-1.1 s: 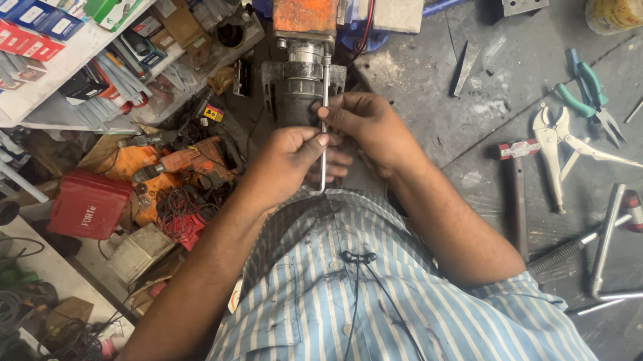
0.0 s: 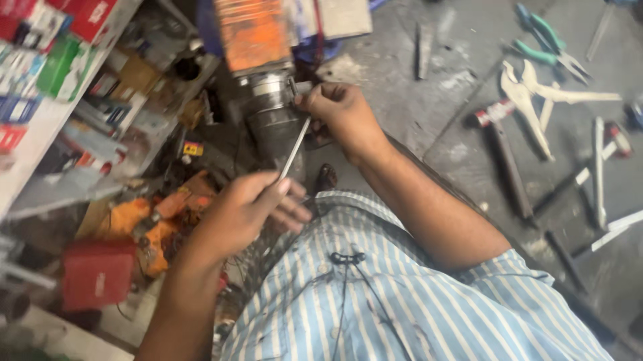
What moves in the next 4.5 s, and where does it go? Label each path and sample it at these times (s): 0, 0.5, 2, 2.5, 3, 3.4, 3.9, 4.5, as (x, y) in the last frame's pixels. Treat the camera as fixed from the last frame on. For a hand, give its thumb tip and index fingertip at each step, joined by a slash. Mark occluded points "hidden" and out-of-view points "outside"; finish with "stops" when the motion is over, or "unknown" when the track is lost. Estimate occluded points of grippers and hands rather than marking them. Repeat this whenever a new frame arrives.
silver L-shaped hex key: (285, 168) (221, 169) (433, 125) (438, 99) stops
small dark metal bolt: (294, 89) (405, 48) stops
left hand: (283, 184)/(296, 198) (215, 179)/(234, 193) (435, 174)/(447, 141) (433, 166)/(448, 135) (390, 175)/(374, 141) (413, 195)/(418, 188) (420, 209)/(426, 201) (412, 208)/(415, 200)
right hand: (307, 97)/(309, 109) (399, 88)/(414, 88) (475, 238)/(483, 232) (533, 186)/(547, 182) (570, 187)/(581, 186) (579, 188)/(587, 189) (579, 217)/(589, 216) (558, 203)/(567, 211)

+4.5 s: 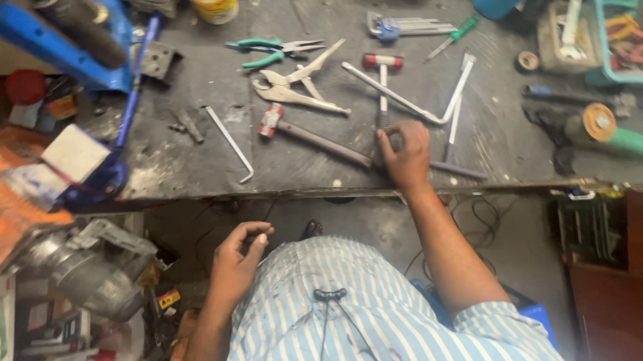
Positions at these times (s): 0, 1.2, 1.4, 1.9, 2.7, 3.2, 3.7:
silver L-shaped hex key: (231, 142) (125, 279) (117, 285) (122, 281) (119, 280) (114, 275) (97, 280)
left hand: (265, 237)/(267, 227) (85, 311)/(108, 288) (69, 297)/(86, 295) (69, 291)/(79, 294) (68, 289)/(75, 293) (66, 287)/(74, 291) (93, 319)/(105, 316)
right hand: (376, 136)/(385, 136) (156, 331)/(159, 320) (133, 334)/(140, 326) (130, 330)/(136, 329) (131, 332)/(133, 333) (132, 320)/(127, 328) (104, 358)/(76, 345)

